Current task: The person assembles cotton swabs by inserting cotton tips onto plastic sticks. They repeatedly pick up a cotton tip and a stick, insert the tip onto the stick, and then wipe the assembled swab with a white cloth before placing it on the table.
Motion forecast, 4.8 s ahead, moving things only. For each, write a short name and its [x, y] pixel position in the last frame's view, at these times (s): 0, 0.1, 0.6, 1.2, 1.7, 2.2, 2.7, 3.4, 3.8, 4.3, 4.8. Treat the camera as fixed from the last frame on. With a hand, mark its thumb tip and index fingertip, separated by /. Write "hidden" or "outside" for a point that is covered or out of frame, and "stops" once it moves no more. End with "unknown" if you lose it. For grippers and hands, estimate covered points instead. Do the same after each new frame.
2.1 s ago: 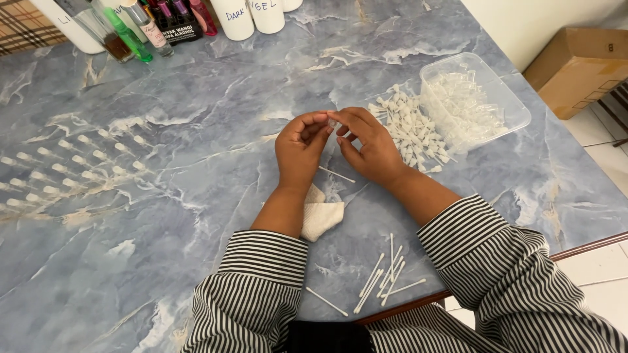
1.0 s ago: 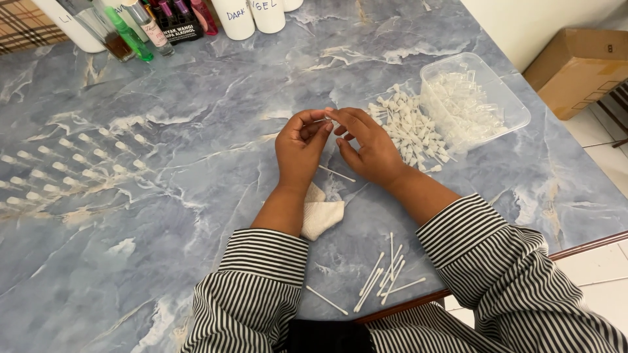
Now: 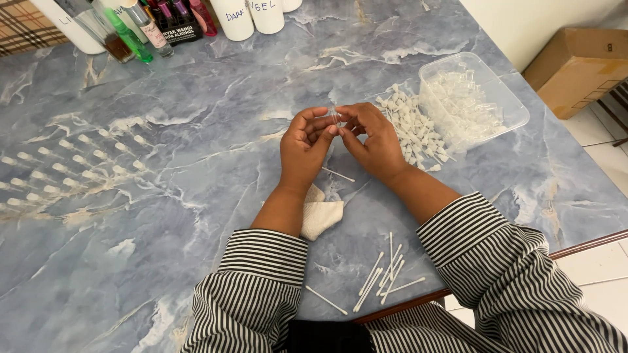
small clear glass vial: [335, 117] [336, 118] [334, 118] [331, 119] [329, 120] [311, 112] [285, 104] [320, 121] [330, 126] stops
white cloth: [319, 214] [319, 214] [319, 214] [319, 214] [319, 214] [319, 214] [308, 219] [349, 123] [346, 134] stops
left hand: [335, 127]/[325, 109] [336, 128]/[328, 111] [328, 121]/[327, 112] [329, 123]/[325, 106] [332, 124]/[320, 103] [313, 115]/[305, 101] [287, 106]/[278, 91] [321, 123]/[315, 103] [334, 133]/[328, 116] stops
right hand: [341, 128]/[337, 107] [341, 127]/[339, 107] [342, 126]/[337, 111] [339, 127]/[334, 113] [337, 129]/[333, 113] [319, 166]/[316, 163] [304, 232]/[294, 205] [362, 118]/[355, 103] [340, 125]/[341, 115] stops

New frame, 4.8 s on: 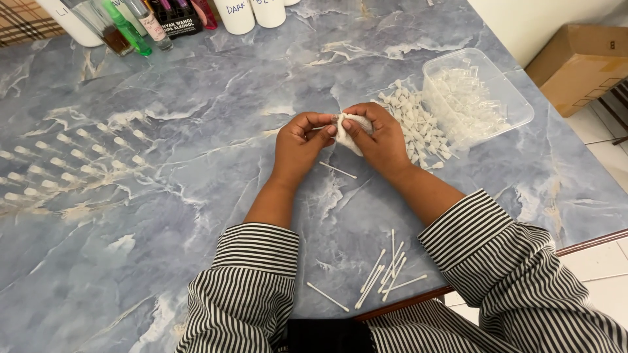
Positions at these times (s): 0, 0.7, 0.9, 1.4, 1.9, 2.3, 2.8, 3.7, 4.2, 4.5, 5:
white cloth: [350, 131] [351, 126] [351, 128] [345, 142] [341, 136] [342, 137] [340, 138] [340, 139] stops
right hand: [344, 121]/[345, 114] [346, 124]/[356, 95] [344, 123]/[353, 96] [345, 120]/[347, 120] [341, 127]/[345, 118] [343, 125]/[347, 118] [342, 127]/[347, 121] [342, 127]/[347, 120] [343, 123]/[345, 111] [342, 124]/[341, 110] [338, 133]/[339, 119]

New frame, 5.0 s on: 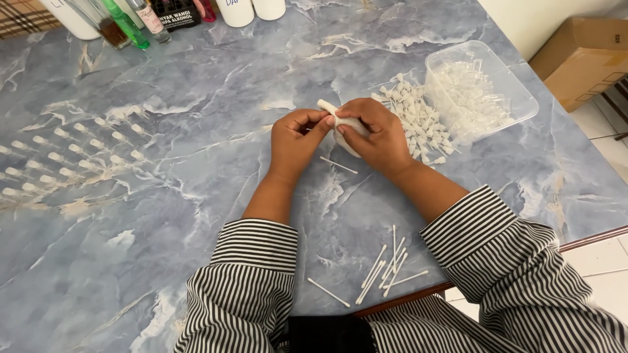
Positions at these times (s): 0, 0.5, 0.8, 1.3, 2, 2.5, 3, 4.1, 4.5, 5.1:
small clear glass vial: hidden hidden hidden hidden [332, 115] [332, 114] [332, 112] [308, 109] [311, 110] [317, 112]
white cloth: [345, 132] [347, 138] [349, 139] [349, 139] [350, 135] [348, 138] [349, 139] [333, 221] stops
white cotton swab: [339, 165] [339, 165] [339, 165] [339, 165] [339, 165] [339, 165] [339, 165] [339, 165] [334, 165] [344, 120]
left hand: [334, 118]/[330, 113] [334, 116]/[331, 109] [337, 119]/[333, 108] [337, 119]/[333, 110] [337, 120]/[332, 108] [334, 115]/[333, 104] [329, 112]/[329, 103] [302, 105]/[306, 95] [311, 110]/[312, 97] [320, 117]/[317, 100]
right hand: [338, 126]/[339, 112] [342, 124]/[343, 110] [340, 126]/[342, 110] [341, 126]/[344, 111] [345, 117]/[348, 106] [343, 117]/[345, 105] [341, 116]/[346, 108] [315, 212]/[307, 203] [344, 173]/[347, 166] [358, 125]/[354, 112]

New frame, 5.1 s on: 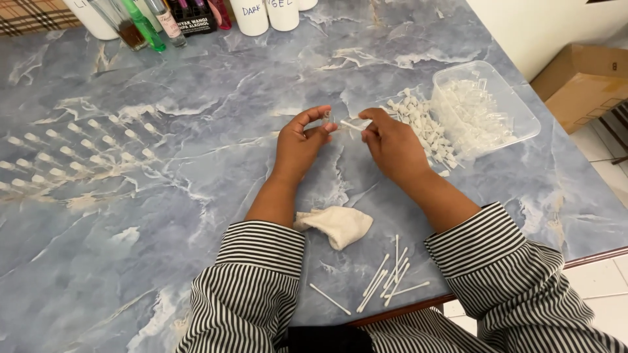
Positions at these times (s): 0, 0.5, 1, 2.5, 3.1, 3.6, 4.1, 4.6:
small clear glass vial: [328, 120] [333, 125] [334, 134] stops
white cotton swab: [356, 127] [354, 122] [346, 135] [344, 135] [341, 134] [344, 138] stops
left hand: [330, 124]/[328, 108] [338, 132]/[340, 117] [344, 140]/[344, 121] [340, 137]/[341, 121] [339, 135]/[342, 120] stops
right hand: [366, 134]/[364, 121] [370, 126]/[367, 123] [357, 135]/[349, 122] [357, 137]/[350, 107] stops

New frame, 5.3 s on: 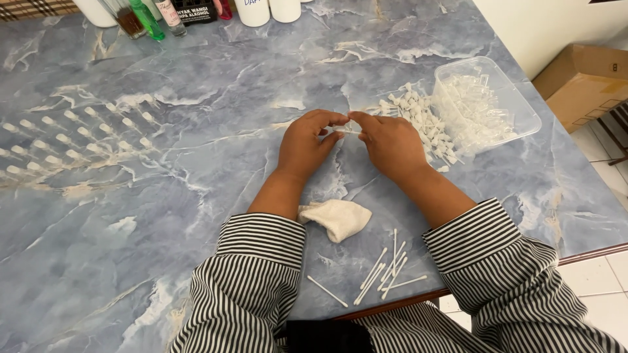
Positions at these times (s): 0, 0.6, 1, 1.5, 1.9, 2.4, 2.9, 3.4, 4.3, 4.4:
small clear glass vial: [334, 128] [326, 118] [333, 129] [335, 131] [337, 131] hidden hidden hidden hidden hidden
white cotton swab: [349, 131] [353, 180] [351, 149] [334, 170] [336, 171] [343, 169] stops
left hand: [342, 133]/[345, 120] [328, 121]/[329, 105] [335, 136]/[334, 124] [336, 143]/[335, 130] [336, 144]/[336, 129] [324, 148]/[336, 113] [322, 149]/[337, 110] [325, 146]/[339, 98] [405, 136]/[418, 113] [388, 135]/[402, 111]
right hand: [365, 134]/[355, 115] [370, 176]/[366, 179] [355, 154]/[358, 154] [331, 175]/[332, 166] [332, 173]/[331, 159] [338, 161]/[338, 153] [335, 169]/[336, 163] [333, 184]/[334, 181] [425, 116]/[425, 112] [416, 119]/[416, 113]

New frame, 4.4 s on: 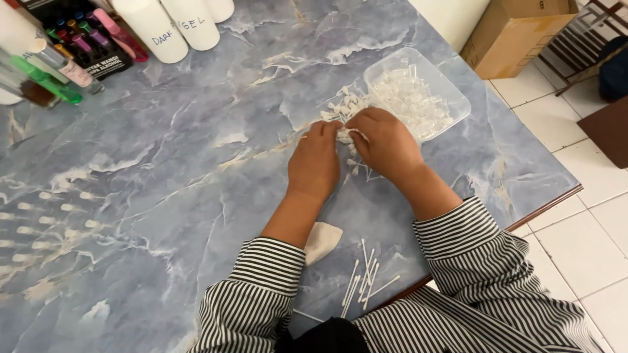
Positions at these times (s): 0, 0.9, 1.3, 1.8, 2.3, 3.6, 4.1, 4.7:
small white spray nozzle: hidden hidden [334, 132] [316, 145] [283, 163] [284, 171] [285, 175] [280, 170]
left hand: [331, 152]/[338, 127] [317, 141]/[321, 122] [325, 139]/[325, 117] [311, 152]/[298, 130] [284, 167]/[274, 152] [283, 175]/[279, 163] [278, 174]/[275, 159] [278, 174]/[264, 158]
right hand: [352, 132]/[351, 126] [341, 140]/[334, 133] [340, 131]/[332, 128] [321, 147]/[317, 137] [288, 168]/[281, 149] [290, 176]/[283, 146] [292, 176]/[286, 154] [294, 166]/[290, 160]

